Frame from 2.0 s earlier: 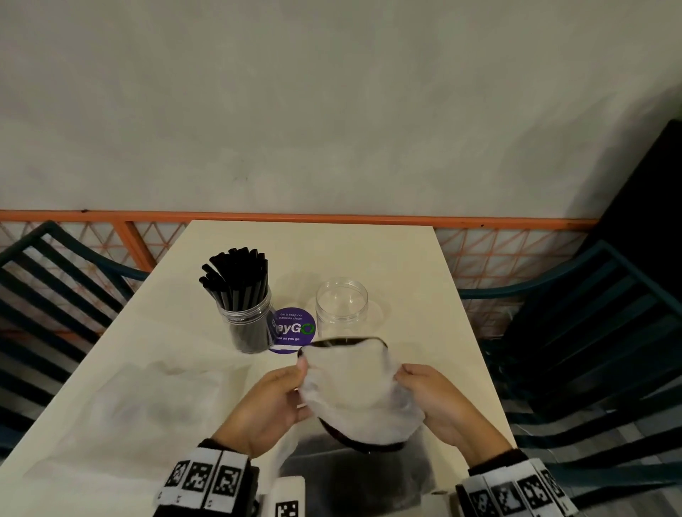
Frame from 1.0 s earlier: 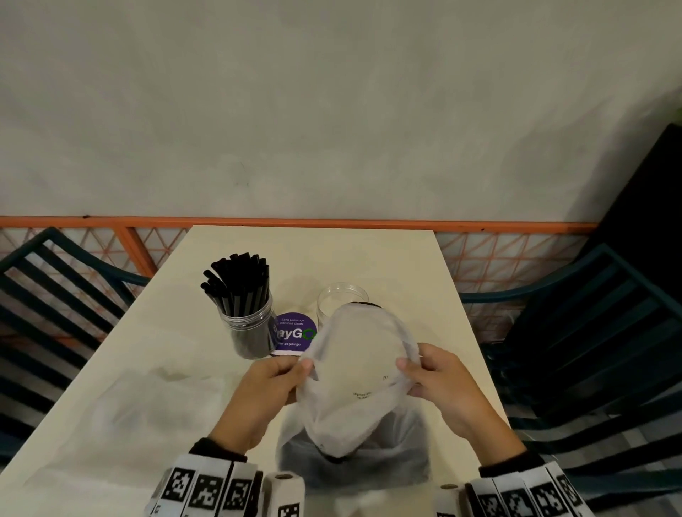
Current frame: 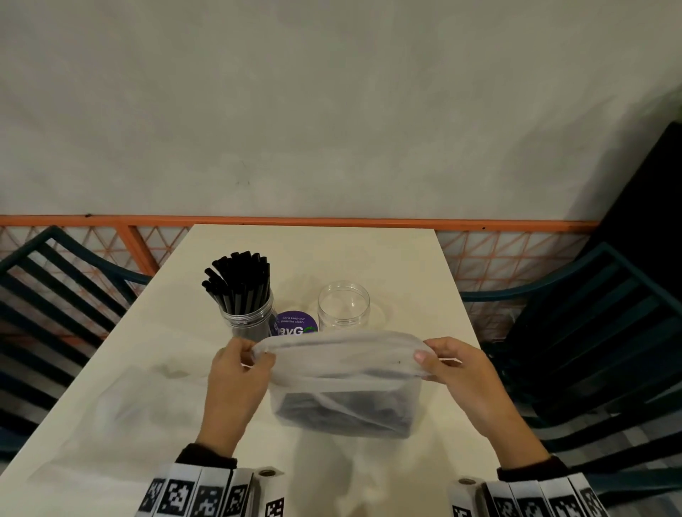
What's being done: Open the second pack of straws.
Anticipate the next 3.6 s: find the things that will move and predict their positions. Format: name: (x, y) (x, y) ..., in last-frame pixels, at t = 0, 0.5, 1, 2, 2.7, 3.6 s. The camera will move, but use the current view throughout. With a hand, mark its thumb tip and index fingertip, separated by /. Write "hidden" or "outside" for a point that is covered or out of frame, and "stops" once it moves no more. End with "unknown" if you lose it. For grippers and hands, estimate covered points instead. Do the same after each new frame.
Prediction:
translucent white plastic bag: (344, 382) (369, 387) (341, 388) (352, 406) stops
bundle of black straws: (343, 411) (381, 421) (341, 422) (351, 431) (350, 401) (350, 423)
left hand: (270, 350)/(266, 355) (287, 365)/(299, 372) (274, 362)/(296, 354) (291, 383)/(296, 389) (299, 390)/(296, 399) (274, 398)/(261, 394)
right hand: (416, 352)/(415, 346) (423, 361)/(406, 343) (406, 370)/(392, 376) (411, 378)/(403, 368) (408, 366)/(403, 364) (413, 392)/(429, 389)

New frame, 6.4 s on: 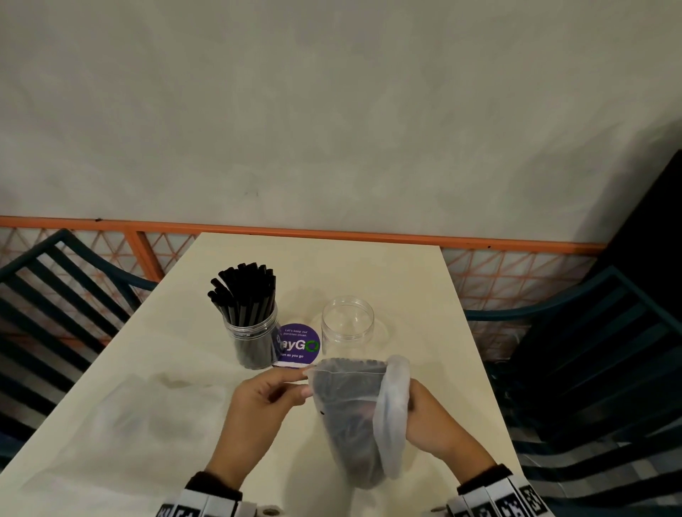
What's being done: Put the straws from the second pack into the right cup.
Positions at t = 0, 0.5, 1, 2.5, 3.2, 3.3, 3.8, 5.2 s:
translucent white plastic bag: (362, 414) (362, 416) (365, 416) (343, 423) (324, 428) (328, 428) (332, 424) (325, 458)
bundle of black straws: (354, 421) (358, 420) (361, 418) (376, 406) (356, 403) (358, 403) (365, 401) (335, 423)
left hand: (309, 393)/(316, 377) (307, 379)/(307, 382) (318, 387)/(319, 384) (316, 384)/(329, 377) (296, 384)/(309, 388) (302, 386)/(315, 389) (326, 391)/(318, 404) (289, 411)/(287, 398)

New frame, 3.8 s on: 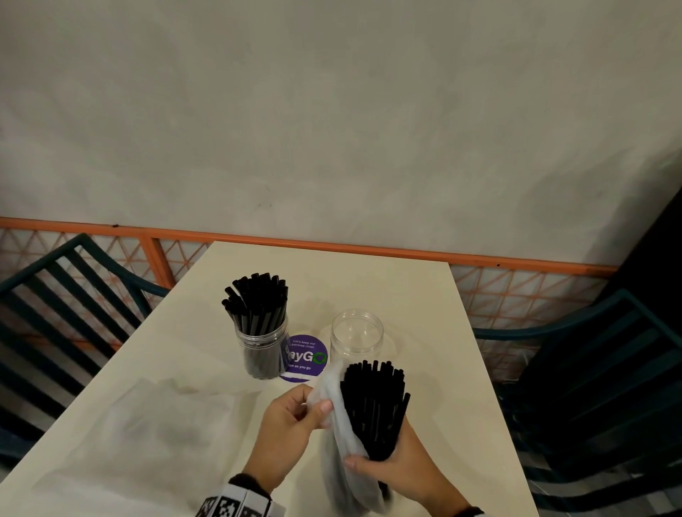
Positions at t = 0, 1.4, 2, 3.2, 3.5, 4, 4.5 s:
translucent white plastic bag: (341, 437) (332, 472) (343, 476) (355, 436) (352, 428) (351, 413) (361, 444)
bundle of black straws: (374, 416) (342, 437) (335, 423) (337, 384) (332, 371) (361, 362) (371, 385)
left hand: (335, 404)/(328, 416) (297, 423)/(295, 410) (288, 422)/(284, 405) (342, 433)/(319, 422) (354, 431)/(325, 422) (364, 434)/(363, 397) (392, 363)/(372, 307)
right hand: (345, 463)/(363, 396) (388, 511)/(378, 466) (378, 493)/(373, 432) (382, 434)/(383, 426) (358, 426)/(371, 412) (356, 445)/(366, 417) (367, 453)/(376, 414)

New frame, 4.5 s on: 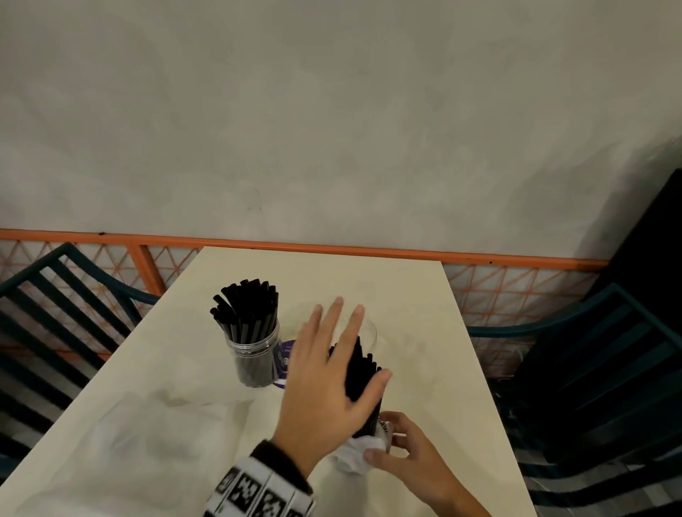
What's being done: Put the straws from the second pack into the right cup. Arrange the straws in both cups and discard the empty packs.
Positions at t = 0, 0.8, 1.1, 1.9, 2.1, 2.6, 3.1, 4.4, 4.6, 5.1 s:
translucent white plastic bag: (356, 453) (413, 396) (443, 296) (363, 282) (356, 294) (353, 286) (324, 262) (149, 439) (133, 448) (102, 423)
bundle of black straws: (363, 394) (370, 377) (393, 311) (354, 326) (353, 340) (356, 330) stops
left hand: (384, 371)/(363, 314) (352, 354)/(352, 315) (381, 332)/(350, 283) (362, 334)/(329, 300) (342, 334)/(341, 299) (338, 320)/(341, 312) (310, 273)/(306, 274) (75, 457)/(90, 441) (63, 483)/(70, 475) (38, 467)/(43, 471)
right hand: (362, 463)/(371, 420) (405, 418)/(410, 379) (429, 333)/(433, 293) (375, 336)/(354, 319) (375, 343)/(339, 324) (384, 326)/(379, 305) (361, 295)/(364, 258) (226, 433)/(222, 416) (204, 442)/(207, 427) (184, 455)/(189, 448)

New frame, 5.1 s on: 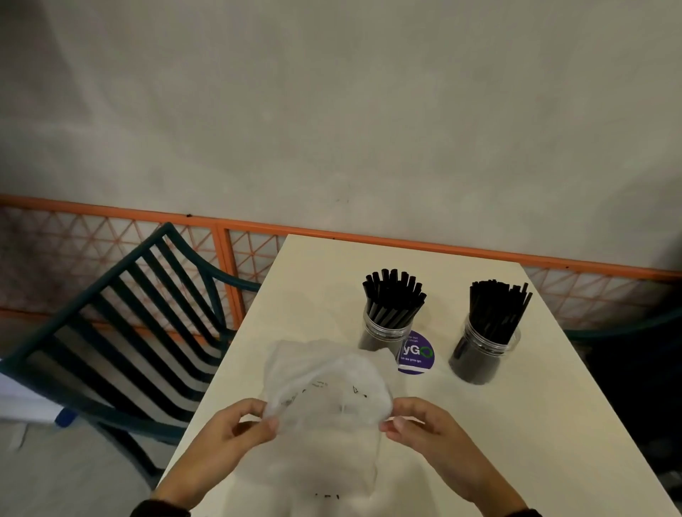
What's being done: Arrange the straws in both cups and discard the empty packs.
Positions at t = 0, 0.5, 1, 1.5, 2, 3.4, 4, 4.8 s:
translucent white plastic bag: (326, 389) (325, 407) (284, 401) (292, 417) (304, 416) (422, 318) stops
bundle of black straws: (492, 322) (492, 322) (492, 322) (492, 322) (492, 322) (504, 308) (509, 302) (501, 311)
left hand: (283, 423)/(279, 427) (246, 416)/(247, 413) (240, 447)/(231, 443) (310, 458)/(300, 431) (301, 447)/(298, 409) (535, 327)/(500, 274) (541, 320)/(496, 272) (536, 324)/(497, 291)
right hand: (390, 423)/(385, 418) (401, 420)/(408, 422) (337, 458)/(334, 417) (316, 436)/(334, 411) (322, 437)/(326, 417) (491, 329)/(510, 286) (493, 307)/(504, 280) (488, 320)/(481, 300)

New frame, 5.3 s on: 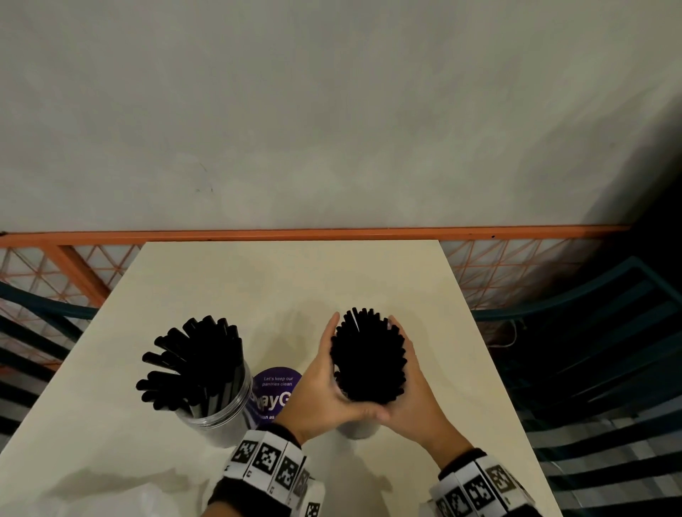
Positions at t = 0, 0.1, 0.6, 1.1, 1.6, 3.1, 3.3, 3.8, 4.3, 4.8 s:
translucent white plastic bag: (107, 503) (107, 503) (107, 503) (107, 503) (107, 503) (107, 503) (107, 503) outside outside outside
left hand: (390, 413)/(343, 312) (398, 392)/(355, 315) (393, 385)/(348, 316) (274, 437)/(251, 394) (192, 429)/(147, 328) (186, 431)/(138, 343) (134, 480)/(106, 415) outside outside outside
right hand: (345, 398)/(383, 316) (338, 382)/(350, 325) (335, 385)/(357, 323) (344, 477)/(351, 471) (172, 442)/(239, 324) (178, 431)/(252, 329) (226, 475)/(246, 422) outside outside outside

